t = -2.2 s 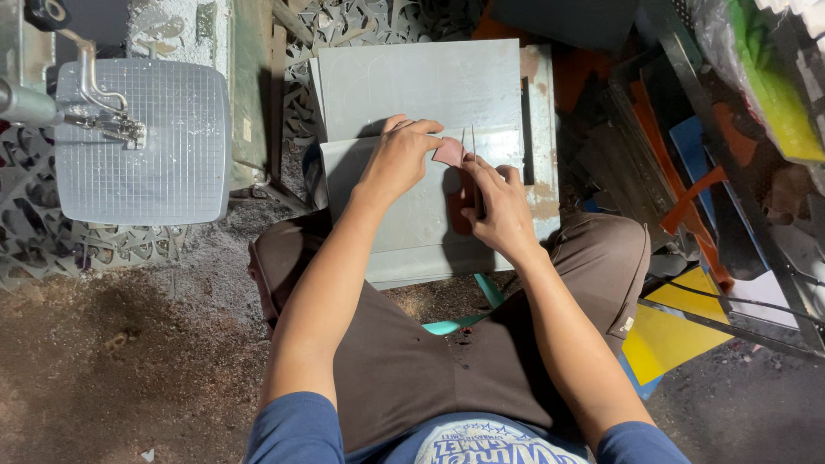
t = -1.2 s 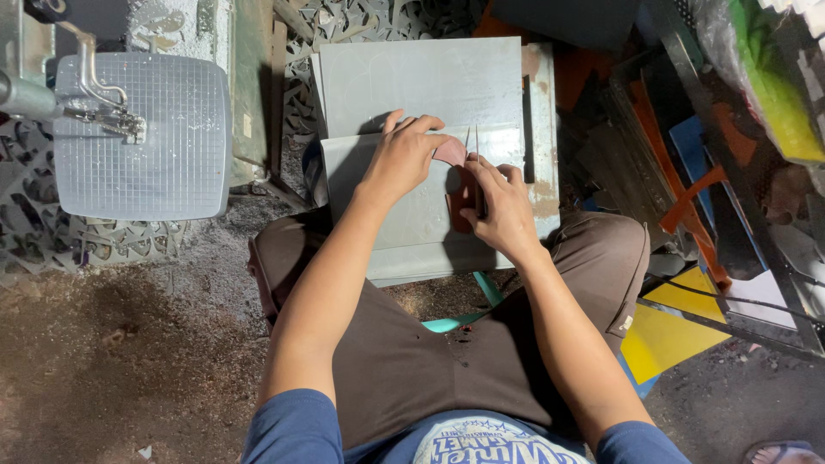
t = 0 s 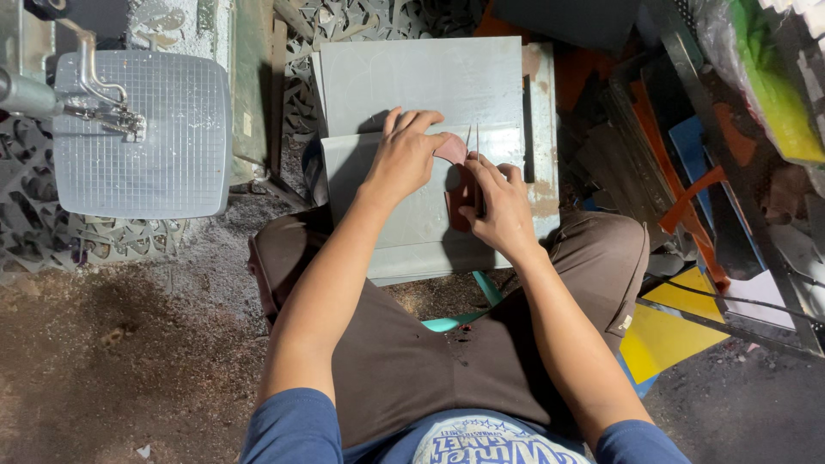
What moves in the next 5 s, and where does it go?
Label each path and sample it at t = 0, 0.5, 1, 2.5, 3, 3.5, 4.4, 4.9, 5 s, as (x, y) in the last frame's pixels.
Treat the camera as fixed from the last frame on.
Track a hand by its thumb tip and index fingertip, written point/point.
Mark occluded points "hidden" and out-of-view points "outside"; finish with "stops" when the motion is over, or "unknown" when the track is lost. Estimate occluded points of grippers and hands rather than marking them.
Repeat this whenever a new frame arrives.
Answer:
curved pink template: (463, 171) (462, 171) (463, 172) (454, 150) (462, 150) (473, 170) (468, 161) stops
wooden-handled awl: (478, 178) (477, 177) (477, 178) (526, 161) (569, 143) (547, 167) (473, 191) (475, 185) (476, 184)
left hand: (427, 147)/(449, 139) (452, 206)/(445, 141) (445, 187)/(449, 150) (470, 213)/(466, 191) (458, 196)/(463, 167) (454, 203)/(455, 147) (434, 179)/(456, 146) stops
right hand: (466, 214)/(467, 162) (465, 209)/(468, 161) (468, 210)/(468, 162) (499, 183)/(511, 136) (544, 158)/(556, 121) (525, 173)/(526, 147) (462, 191)/(464, 177) (463, 185)/(462, 171) (464, 184)/(464, 172)

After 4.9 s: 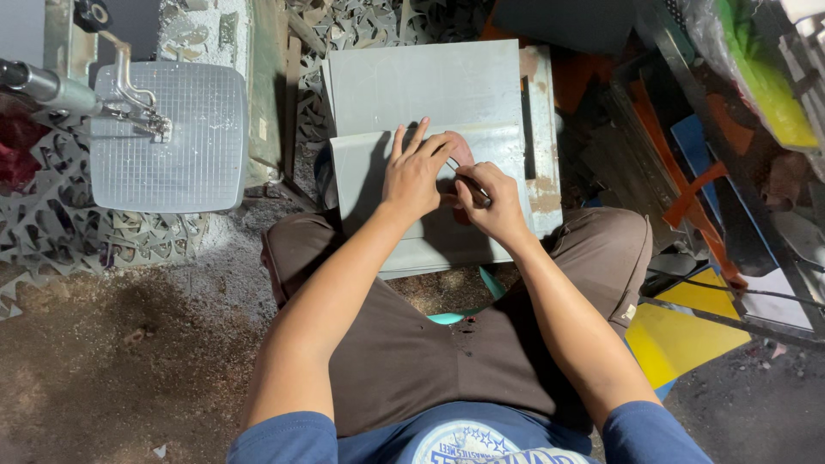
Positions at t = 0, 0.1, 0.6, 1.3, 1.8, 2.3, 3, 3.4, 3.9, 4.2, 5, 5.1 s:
wooden-handled awl: (470, 184) (472, 184) (469, 182) (466, 185) (468, 187) (474, 190) (466, 199) (461, 203) (456, 196) (489, 175) (484, 156) (483, 157)
left hand: (438, 186)/(451, 146) (435, 181)/(452, 144) (453, 200)/(449, 147) (444, 199)/(447, 149) (450, 204)/(447, 148) (439, 197)/(447, 148) (447, 191)/(443, 152) (446, 196)/(439, 159) (435, 179)/(437, 160) (448, 198)/(442, 152) stops
right hand: (460, 185)/(459, 171) (460, 184)/(460, 172) (460, 182)/(460, 170) (459, 185)/(456, 173) (461, 184)/(459, 173) (468, 187)/(467, 178) (464, 200)/(469, 202) (458, 201)/(468, 207) (448, 193)/(460, 201) (476, 167)/(469, 167) (471, 158)/(469, 166) (470, 159)/(469, 165)

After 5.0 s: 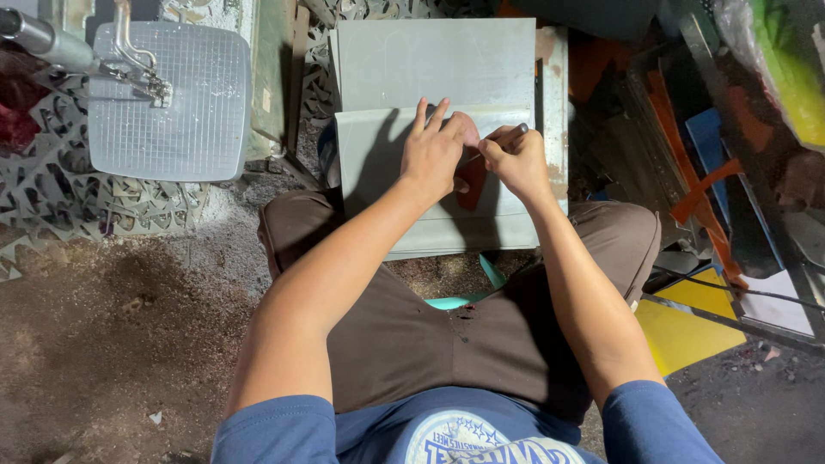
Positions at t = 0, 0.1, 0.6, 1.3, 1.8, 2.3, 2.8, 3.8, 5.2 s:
curved pink template: (473, 161) (472, 161) (473, 163) (474, 163) (475, 163) (474, 160) (475, 161) (440, 120) (444, 123)
wooden-handled awl: (498, 142) (497, 142) (497, 144) (498, 146) (498, 144) (493, 131) (519, 131) (442, 219) (442, 230)
left hand: (459, 189)/(454, 138) (459, 189)/(453, 138) (458, 189)/(456, 138) (457, 188)/(456, 137) (460, 188)/(455, 144) (465, 190)/(459, 138) (464, 186)/(451, 147) (453, 143)/(453, 129) (457, 152)/(457, 135)
right hand: (484, 143)/(481, 151) (483, 144)/(481, 150) (483, 143)/(480, 151) (485, 142)/(483, 151) (489, 142)/(487, 151) (486, 133)/(491, 142) (507, 128)/(505, 131) (437, 211)/(435, 192) (440, 221)/(442, 211)

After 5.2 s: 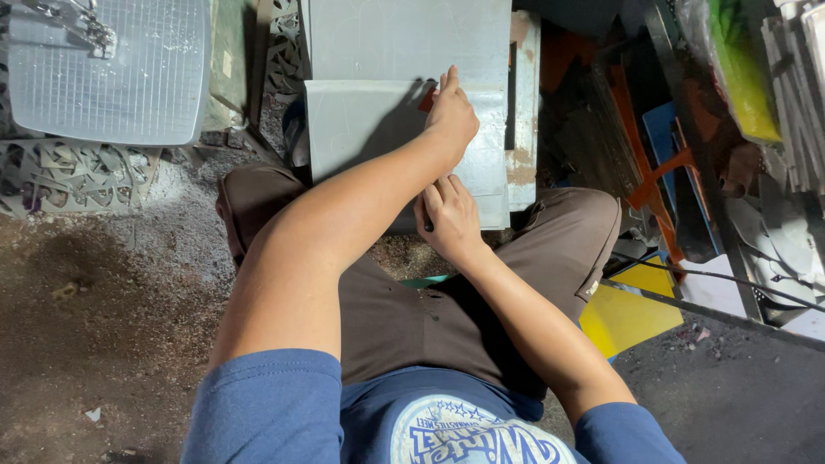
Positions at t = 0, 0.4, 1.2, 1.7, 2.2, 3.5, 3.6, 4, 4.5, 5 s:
wooden-handled awl: (425, 211) (435, 218) (462, 222) (471, 219) (475, 215) (448, 54) (428, 71) (444, 54) stops
left hand: (440, 133)/(440, 116) (442, 133)/(443, 113) (441, 136)/(439, 113) (439, 139)/(439, 116) (442, 139)/(442, 113) (451, 146)/(455, 110) (454, 144)/(462, 111) (447, 149)/(458, 115) (452, 145)/(462, 114) (452, 144)/(464, 116)
right hand: (424, 203)/(426, 191) (431, 212)/(434, 206) (457, 220)/(454, 213) (464, 218)/(463, 212) (471, 215)/(470, 208) (433, 50)/(438, 53) (417, 63)/(423, 71) (438, 55)/(455, 70) stops

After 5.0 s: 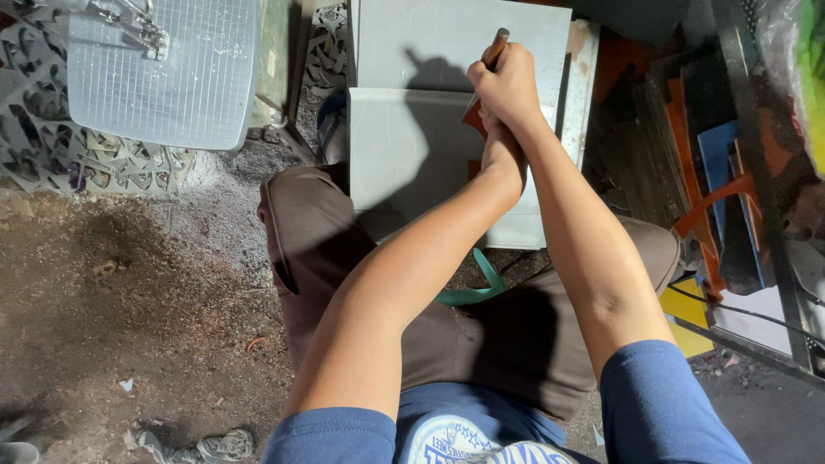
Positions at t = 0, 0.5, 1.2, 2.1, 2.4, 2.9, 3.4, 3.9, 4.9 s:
curved pink template: (476, 121) (477, 122) (478, 122) (491, 109) stops
wooden-handled awl: (486, 70) (489, 68) (501, 52) (539, 62) (533, 65) (530, 64) (531, 70) (545, 114) (531, 205)
left hand: (486, 159)/(501, 130) (487, 164)/(503, 134) (492, 165)/(512, 134) (487, 159)/(485, 139) (484, 155)/(485, 137) (485, 156)/(485, 143) (483, 157)/(485, 145) (485, 155)/(484, 148) (479, 151)/(477, 141)
right hand: (481, 67)/(496, 81) (484, 68)/(497, 84) (495, 52)/(504, 66) (530, 48)/(527, 63) (522, 54)/(521, 70) (519, 54)/(516, 69) (521, 60)/(518, 75) (539, 99)/(533, 115) (529, 187)/(525, 193)

